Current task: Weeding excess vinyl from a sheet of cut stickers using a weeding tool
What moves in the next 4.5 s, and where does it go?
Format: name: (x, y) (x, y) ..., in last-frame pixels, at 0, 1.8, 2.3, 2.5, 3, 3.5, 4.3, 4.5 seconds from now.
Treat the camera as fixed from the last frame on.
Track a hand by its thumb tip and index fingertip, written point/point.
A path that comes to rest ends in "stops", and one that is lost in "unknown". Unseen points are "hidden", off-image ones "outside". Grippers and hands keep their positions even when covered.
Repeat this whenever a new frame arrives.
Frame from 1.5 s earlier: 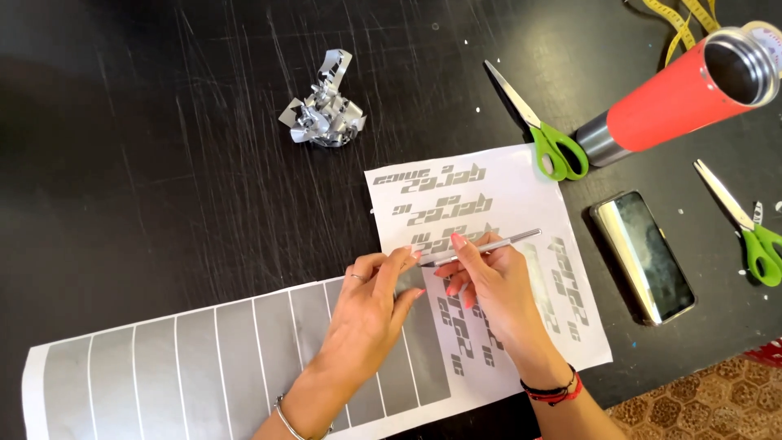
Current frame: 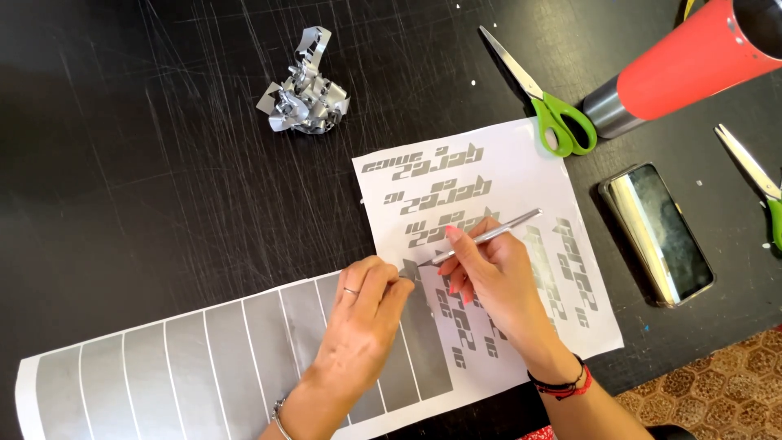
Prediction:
silver craft knife: (481, 238) hidden (504, 337) (496, 335) (493, 335) (486, 336) (527, 340) (505, 338)
strip of excess silver vinyl: (428, 328) (427, 332) (427, 343) (427, 342) (429, 344) stops
left hand: (393, 279)/(403, 291) (407, 306)/(409, 315) (405, 300)/(403, 313) (406, 300)/(402, 313) (400, 307)/(406, 311) (404, 308)/(408, 318) (424, 318)/(414, 288) (410, 308)/(419, 310)
right hand: (450, 226)/(449, 281) (530, 405)/(510, 387) (464, 315)/(475, 330) (457, 316)/(467, 330) (452, 314)/(460, 326) (445, 318)/(450, 327) (488, 312)/(489, 327) (470, 316)/(472, 329)

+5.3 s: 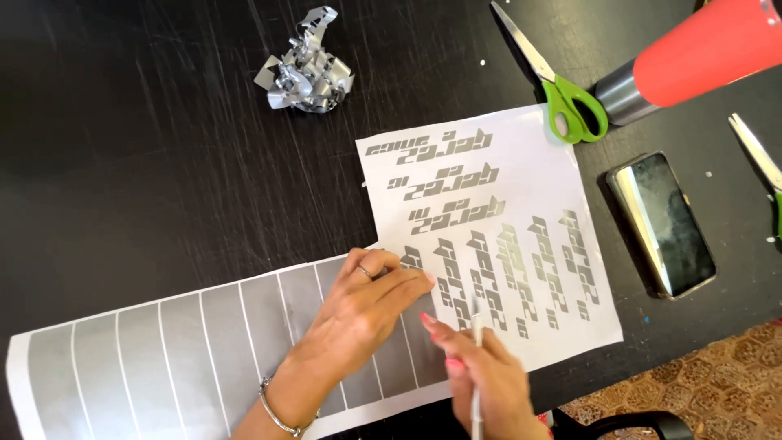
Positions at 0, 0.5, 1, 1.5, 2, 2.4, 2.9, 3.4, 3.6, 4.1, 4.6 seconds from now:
silver craft knife: (477, 373) (445, 370) (434, 369) (532, 386) (490, 368) (497, 371) (473, 362) (506, 363) (496, 368) (473, 363) (463, 357)
left hand: (393, 279)/(426, 285) (401, 280)/(425, 288) (430, 294)/(428, 308) (433, 312)/(420, 315) (408, 294)/(412, 315) (412, 296)/(413, 317) (418, 309)/(406, 323) (415, 311)/(404, 324) (414, 311)/(404, 323) (417, 314)/(387, 333) (414, 318)/(383, 342)
right hand: (459, 353)/(434, 334) (430, 343)/(432, 334) (416, 345)/(421, 325) (518, 324)/(481, 319) (453, 338)/(445, 326) (465, 337)/(458, 321) (454, 326)/(452, 313) (481, 322)/(467, 308) (459, 336)/(453, 328) (446, 332)/(443, 311) (438, 331)/(444, 301)

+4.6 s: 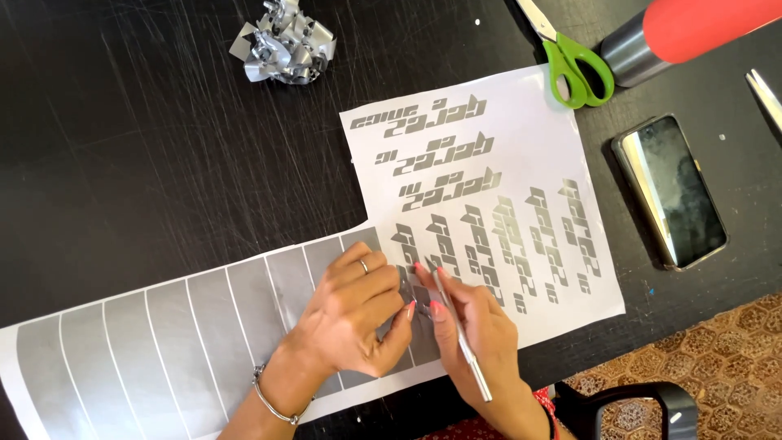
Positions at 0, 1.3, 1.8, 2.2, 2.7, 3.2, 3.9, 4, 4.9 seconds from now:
silver craft knife: (461, 335) (456, 348) (456, 347) (472, 354) (479, 330) (478, 332) (522, 318) (519, 334) (493, 356)
left hand: (408, 298)/(376, 323) (409, 301)/(374, 328) (409, 302)/(373, 327) (408, 302)/(374, 327) (407, 301)/(373, 325) (408, 300)/(373, 325) (415, 303)/(397, 317) (419, 305)/(404, 313) (415, 329)/(405, 340)
right hand: (434, 309)/(440, 279) (431, 317)/(423, 309) (433, 315)/(425, 312) (441, 320)/(439, 312) (446, 304)/(446, 298) (447, 305)/(447, 300) (493, 294)/(488, 285) (480, 315)/(482, 294) (448, 330)/(458, 335)

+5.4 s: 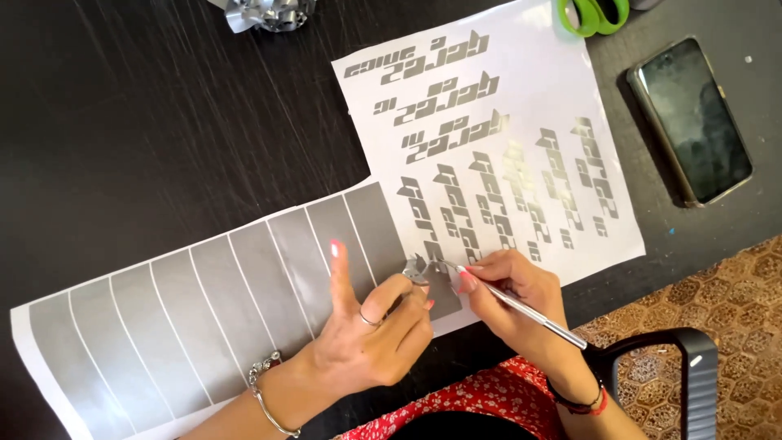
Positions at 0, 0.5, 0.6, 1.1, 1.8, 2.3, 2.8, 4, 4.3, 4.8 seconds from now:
silver craft knife: (516, 304) (517, 304) (517, 305) (512, 305) (513, 306) (550, 330) (523, 318) (524, 285) (452, 192) (414, 210)
left hand: (427, 294)/(407, 324) (433, 301)/(428, 305) (434, 301)/(427, 309) (439, 306)/(438, 301) (443, 315)/(433, 314) (413, 315)/(414, 326) (419, 320)/(408, 335) (427, 307)/(417, 321) (437, 310)/(423, 320) (438, 309)/(419, 323)
right hand: (465, 281)/(473, 281) (465, 281)/(472, 282) (463, 281)/(471, 284) (460, 283)/(467, 285) (461, 282)/(468, 283) (493, 288)/(496, 300) (467, 290)/(481, 301) (475, 282)/(467, 273) (434, 246)/(439, 250) (413, 250)/(438, 257)

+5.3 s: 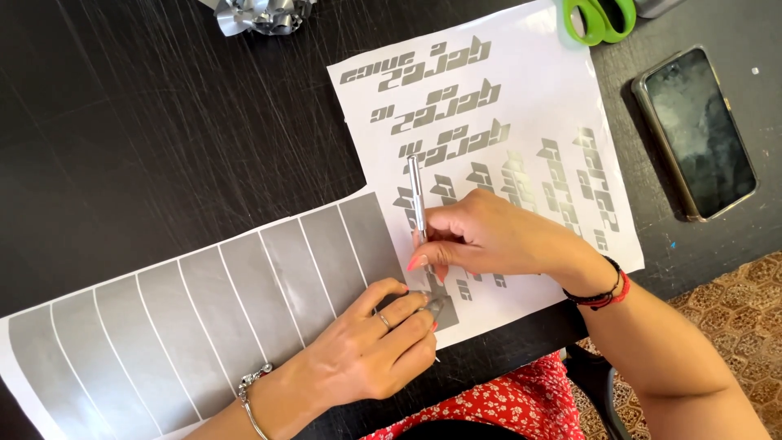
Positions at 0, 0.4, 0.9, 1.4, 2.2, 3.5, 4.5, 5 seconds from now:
silver craft knife: (419, 214) (419, 216) (421, 216) (419, 217) (445, 172) (504, 185) (493, 232) (492, 304)
strip of excess silver vinyl: (440, 308) (440, 308) (441, 307) (439, 308) (428, 329) outside outside outside
left hand: (437, 329)/(416, 342) (437, 329)/(418, 340) (437, 330)/(418, 340) (437, 343)/(422, 354) (434, 399)/(422, 401) outside (392, 258)/(382, 219) (396, 262)/(374, 231)
right hand: (414, 262)/(435, 266) (414, 265)/(436, 268) (415, 264)/(440, 266) (415, 265)/(428, 269) (433, 223)/(430, 233) (466, 175)/(456, 161) (451, 230)/(435, 213) (469, 294)/(457, 271)

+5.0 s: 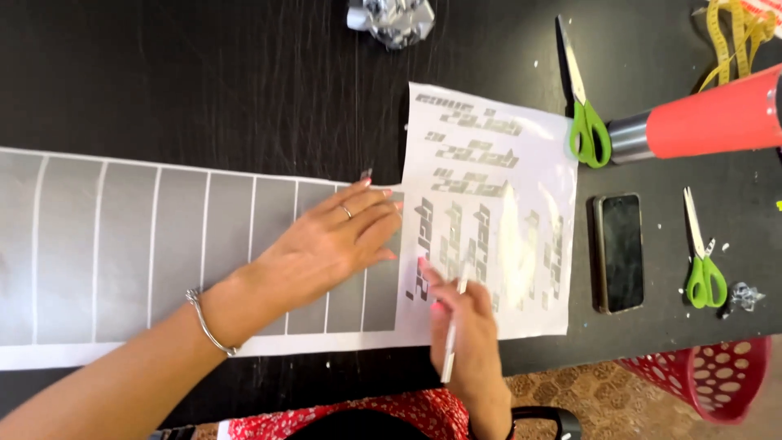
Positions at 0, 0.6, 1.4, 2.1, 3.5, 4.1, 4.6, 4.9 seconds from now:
silver craft knife: (455, 320) (447, 349) (469, 207) (473, 189) (471, 195) (468, 195) stops
left hand: (398, 253)/(397, 218) (398, 248)/(395, 223) (382, 233)/(392, 235) (377, 219)/(388, 216) (391, 218)/(392, 218) (376, 217)/(376, 228) (383, 219)/(381, 234) (354, 212)/(366, 229)
right hand: (437, 307)/(434, 283) (429, 345)/(423, 311) (455, 187)/(446, 176) (458, 178)/(447, 187) (450, 178)/(435, 197) (449, 183)/(436, 198) (441, 185)/(428, 202) (440, 186)/(427, 201)

